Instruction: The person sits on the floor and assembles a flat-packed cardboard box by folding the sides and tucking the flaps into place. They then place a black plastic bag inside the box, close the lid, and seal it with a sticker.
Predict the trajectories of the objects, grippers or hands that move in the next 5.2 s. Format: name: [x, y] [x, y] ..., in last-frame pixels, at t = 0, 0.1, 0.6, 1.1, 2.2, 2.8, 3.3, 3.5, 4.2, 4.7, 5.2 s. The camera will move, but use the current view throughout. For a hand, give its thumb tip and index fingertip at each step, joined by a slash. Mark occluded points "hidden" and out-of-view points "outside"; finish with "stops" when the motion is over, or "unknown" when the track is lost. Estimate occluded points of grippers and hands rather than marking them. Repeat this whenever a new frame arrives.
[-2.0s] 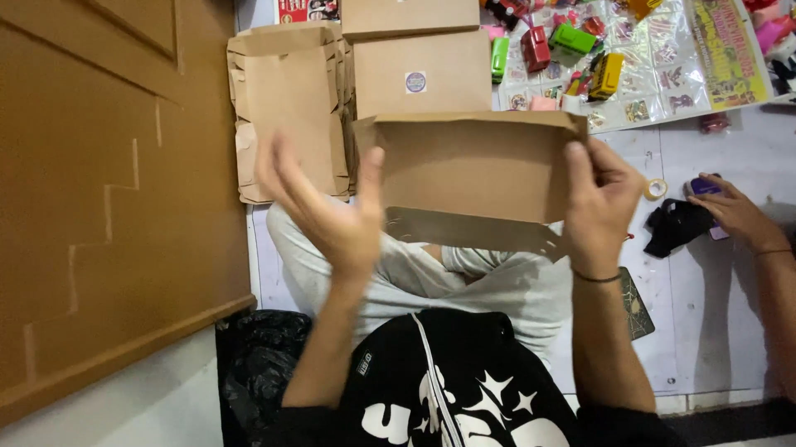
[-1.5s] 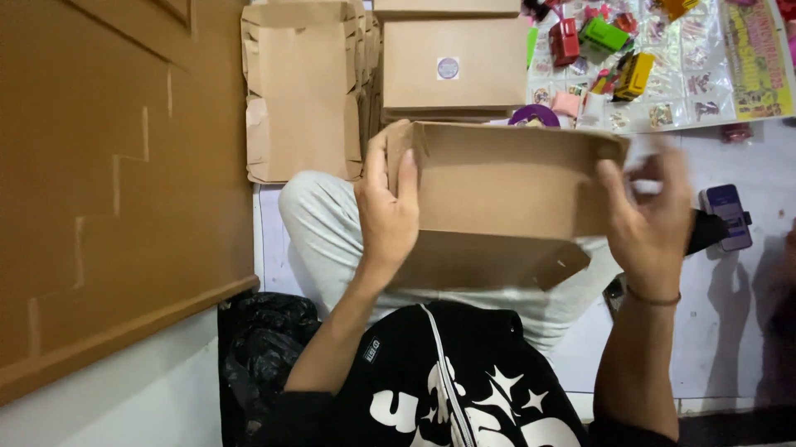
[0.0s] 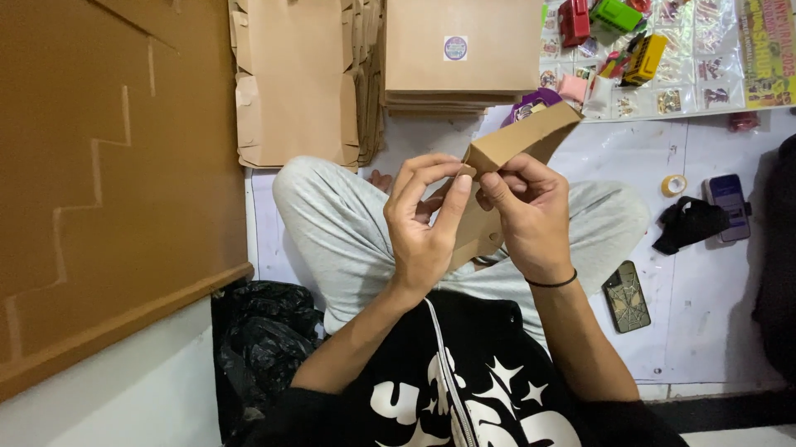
left hand: [469, 178]/[467, 166] [471, 177]/[468, 167] [466, 174]/[464, 166] [479, 181]/[471, 163] [493, 190]/[462, 153] [466, 179]/[461, 149] [471, 181]/[458, 149] [458, 174]/[451, 139] [404, 143]/[406, 118] [397, 150]/[409, 123] [419, 141]/[422, 112]
right hand: [481, 175]/[482, 170] [478, 178]/[480, 172] [484, 177]/[480, 178] [478, 177]/[480, 175] [480, 178]/[472, 179] [464, 166]/[480, 188] [465, 165]/[465, 179] [466, 177]/[463, 170] [589, 144]/[588, 132] [594, 148]/[587, 124] [606, 151]/[586, 131]

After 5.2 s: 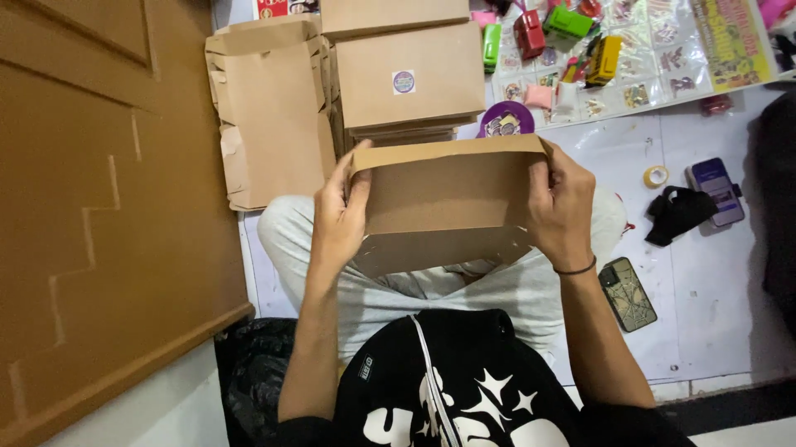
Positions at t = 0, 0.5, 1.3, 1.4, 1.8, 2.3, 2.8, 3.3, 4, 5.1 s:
brown cardboard folding box: [448, 209] [441, 206] [455, 211] [458, 212] [446, 217] [453, 220] [451, 209] [452, 206] [455, 176] [443, 165]
left hand: [366, 171]/[369, 145] [352, 197]/[355, 154] [365, 190]/[356, 139] [362, 192]/[367, 142] [341, 190]/[354, 159] [355, 195]/[356, 138] [359, 206]/[373, 196] [362, 213]/[354, 173] [370, 212]/[373, 179] [378, 202]/[378, 201]
right hand: [541, 157]/[522, 141] [540, 161]/[530, 141] [549, 166]/[542, 144] [558, 165]/[550, 139] [529, 173]/[522, 153] [554, 160]/[546, 141] [558, 152]/[543, 119] [534, 182]/[521, 194] [547, 190]/[539, 171] [512, 183]/[515, 186]

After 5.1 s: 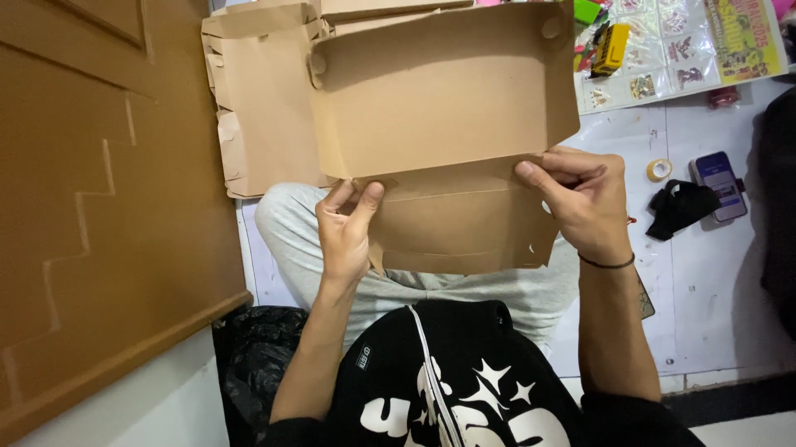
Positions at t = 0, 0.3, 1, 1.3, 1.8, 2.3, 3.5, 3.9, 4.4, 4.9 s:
brown cardboard folding box: [448, 149] [459, 160] [430, 139] [449, 148] [443, 153] [404, 154] [505, 198] [466, 178] [465, 202] [463, 203]
left hand: [380, 186]/[380, 185] [386, 178]/[391, 186] [360, 214]/[368, 209] [365, 285]/[374, 227] [405, 238]/[399, 211] [403, 243]/[416, 223] [446, 234]/[373, 127] [387, 234]/[342, 166] [400, 247]/[368, 185] [370, 196]/[318, 144]
right hand: [519, 168]/[522, 171] [524, 164]/[531, 168] [540, 176]/[555, 203] [557, 151]/[554, 156] [656, 87]/[559, 140] [515, 175]/[516, 177] [436, 186]/[435, 172] [755, 47]/outside [552, 160]/[542, 154] [558, 168]/[579, 129]

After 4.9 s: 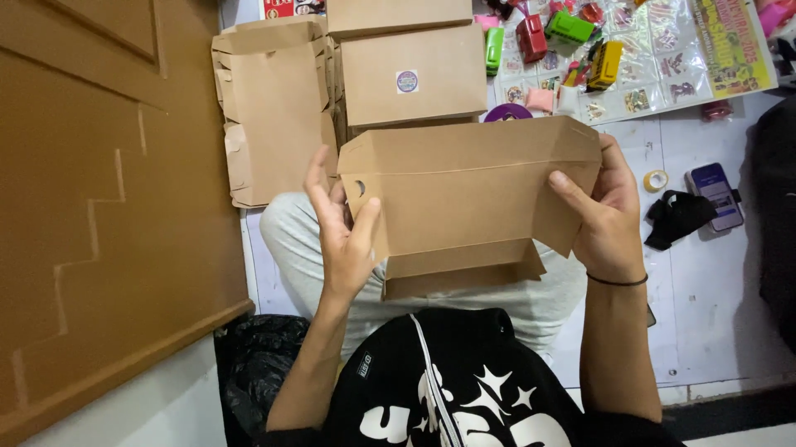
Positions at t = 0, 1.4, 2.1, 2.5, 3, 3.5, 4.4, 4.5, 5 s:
brown cardboard folding box: [463, 207] [469, 232] [468, 252] [459, 249] [455, 248] [443, 229] [448, 222] [446, 220] [448, 202]
left hand: [373, 201]/[325, 151] [391, 200]/[385, 185] [354, 222]/[390, 211] [390, 223]/[393, 184] [388, 214]/[386, 179] [328, 179]/[340, 162] [452, 230]/[448, 217] [457, 232]/[458, 222] [468, 222]/[467, 213]
right hand: [555, 175]/[574, 138] [547, 189]/[541, 180] [583, 196]/[537, 192] [527, 217]/[516, 187] [524, 208]/[521, 199] [539, 189]/[531, 183] [535, 206]/[528, 197] [528, 209]/[521, 195] [495, 215]/[497, 201]

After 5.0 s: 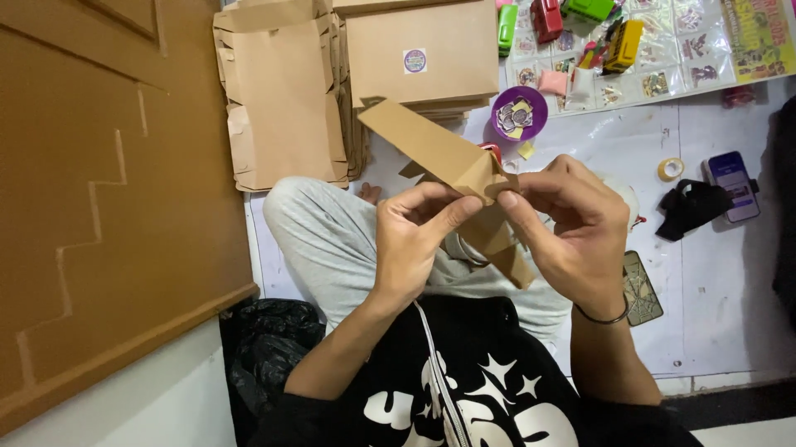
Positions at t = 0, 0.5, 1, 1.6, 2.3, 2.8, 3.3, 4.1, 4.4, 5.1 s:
brown cardboard folding box: [454, 189] [445, 192] [435, 184] [428, 176] [421, 146] [427, 106] [434, 132] [465, 188] [476, 196] [473, 159]
left hand: [475, 209]/[474, 200] [487, 217]/[474, 201] [479, 211]/[473, 199] [480, 213]/[474, 193] [488, 223]/[475, 185] [491, 202]/[462, 169] [540, 224]/[535, 174] [373, 198]/[359, 148] [403, 216]/[390, 167] [423, 186]/[424, 167]
right hand: [503, 203]/[506, 188] [496, 211]/[498, 192] [505, 204]/[505, 192] [488, 214]/[498, 200] [483, 228]/[485, 200] [446, 246]/[498, 168] [554, 189]/[579, 129] [624, 174]/[710, 112] [484, 200]/[474, 167] [464, 184]/[460, 183]

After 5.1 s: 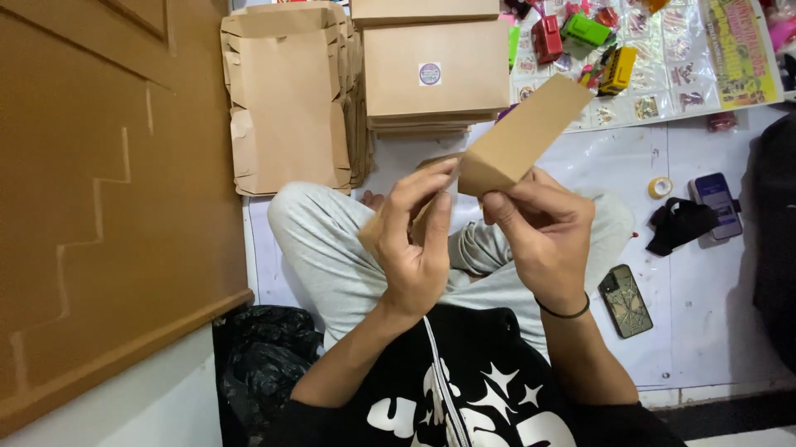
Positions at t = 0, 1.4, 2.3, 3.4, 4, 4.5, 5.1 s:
brown cardboard folding box: [498, 168] [515, 196] [509, 176] [531, 203] [497, 200] [496, 210] [539, 160]
left hand: [449, 193]/[451, 174] [468, 203]/[464, 196] [484, 216]/[458, 169] [419, 190]/[423, 158] [405, 150]/[405, 124] [384, 157]/[403, 117] [351, 154]/[410, 110]
right hand: [484, 192]/[480, 191] [480, 203]/[485, 206] [474, 211]/[464, 207] [456, 203]/[455, 206] [609, 136]/[585, 149] [607, 140]/[595, 158] [635, 154]/[624, 180]

